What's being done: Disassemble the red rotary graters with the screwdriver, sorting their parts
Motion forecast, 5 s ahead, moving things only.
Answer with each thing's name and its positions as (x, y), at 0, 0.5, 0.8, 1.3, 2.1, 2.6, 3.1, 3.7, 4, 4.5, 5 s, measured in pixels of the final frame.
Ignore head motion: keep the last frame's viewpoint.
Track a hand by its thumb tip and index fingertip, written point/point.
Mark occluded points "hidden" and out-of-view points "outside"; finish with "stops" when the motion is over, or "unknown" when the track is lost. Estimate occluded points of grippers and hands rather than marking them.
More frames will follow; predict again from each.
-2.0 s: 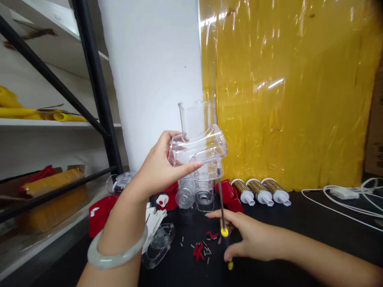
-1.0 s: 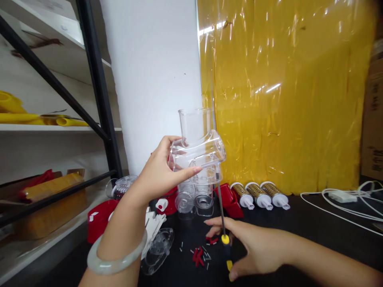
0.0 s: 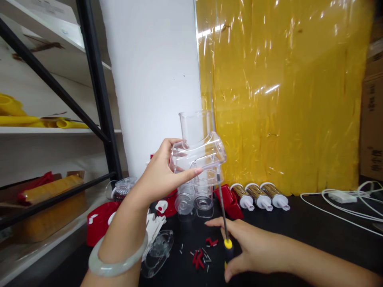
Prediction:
clear plastic grater housing: (199, 151) (199, 151) (199, 151) (199, 151) (199, 151) (200, 151) (200, 151) (199, 151) (199, 151) (171, 140) (192, 221)
black and yellow screwdriver: (226, 232) (226, 233) (226, 234) (227, 235) (226, 236) (227, 238) (227, 239) (227, 240) (227, 240) (241, 241) (248, 196)
left hand: (201, 169)/(185, 146) (200, 169)/(184, 146) (201, 169)/(185, 146) (201, 170)/(185, 146) (202, 169)/(185, 145) (201, 170)/(184, 145) (201, 170)/(185, 144) (202, 170)/(185, 145) (201, 170)/(184, 145) (173, 161)/(159, 148) (190, 241)/(175, 210)
right hand: (231, 283)/(208, 225) outside/(208, 219) (230, 283)/(210, 219) outside/(208, 220) outside/(206, 222) (228, 281)/(206, 222) outside/(208, 220) outside/(206, 225) outside/(219, 275) outside/(230, 281) (240, 238)/(233, 230)

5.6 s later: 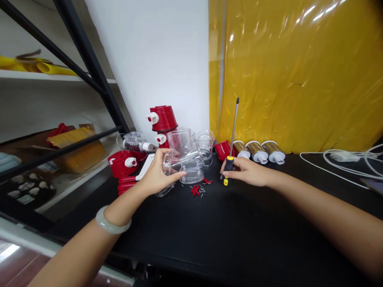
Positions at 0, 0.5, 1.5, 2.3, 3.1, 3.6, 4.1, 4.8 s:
clear plastic grater housing: (184, 158) (155, 101) (166, 93) (167, 98) (166, 102) (145, 99) (151, 98) (153, 98)
black and yellow screwdriver: (232, 148) (220, 155) (217, 163) (217, 162) (216, 157) (219, 138) (221, 137) (224, 135)
left hand: (186, 176)/(175, 156) (146, 106)/(153, 106) (161, 115)/(156, 97) (164, 115)/(155, 101) (158, 106)/(162, 107) (131, 94)/(156, 103) (133, 92)/(158, 101) (138, 92)/(152, 97)
right hand: (222, 175)/(223, 175) (216, 171)/(217, 176) (214, 179)/(215, 180) (214, 177)/(218, 180) (213, 171)/(217, 179) (232, 163)/(222, 149) unknown

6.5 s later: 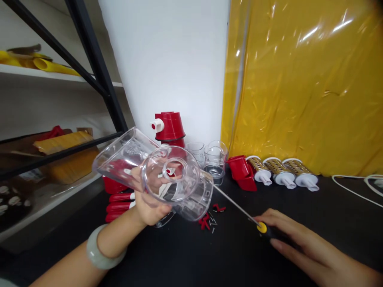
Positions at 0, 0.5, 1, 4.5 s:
right hand: (268, 239)/(254, 221) (269, 232)/(256, 213) (266, 234)/(259, 220) (268, 235)/(260, 227)

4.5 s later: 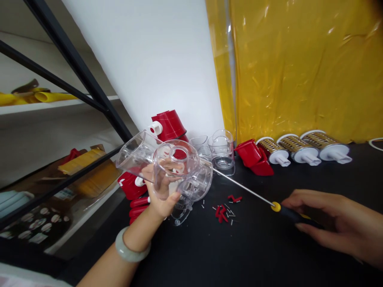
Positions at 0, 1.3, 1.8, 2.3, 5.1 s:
clear plastic grater housing: hidden (168, 161) (168, 164) (176, 161) (162, 168)
black and yellow screwdriver: (266, 202) hidden hidden (277, 188) hidden

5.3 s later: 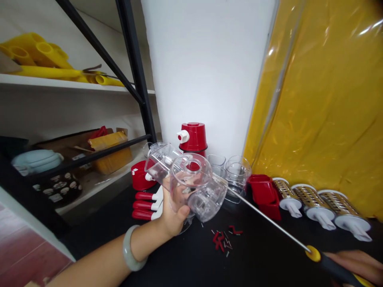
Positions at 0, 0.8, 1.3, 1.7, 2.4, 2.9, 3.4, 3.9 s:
clear plastic grater housing: (188, 181) (188, 182) (189, 183) (189, 185) (189, 184) (205, 187) (203, 246) (207, 266)
black and yellow screwdriver: hidden hidden hidden hidden (271, 246) (298, 248) (321, 279) (324, 280)

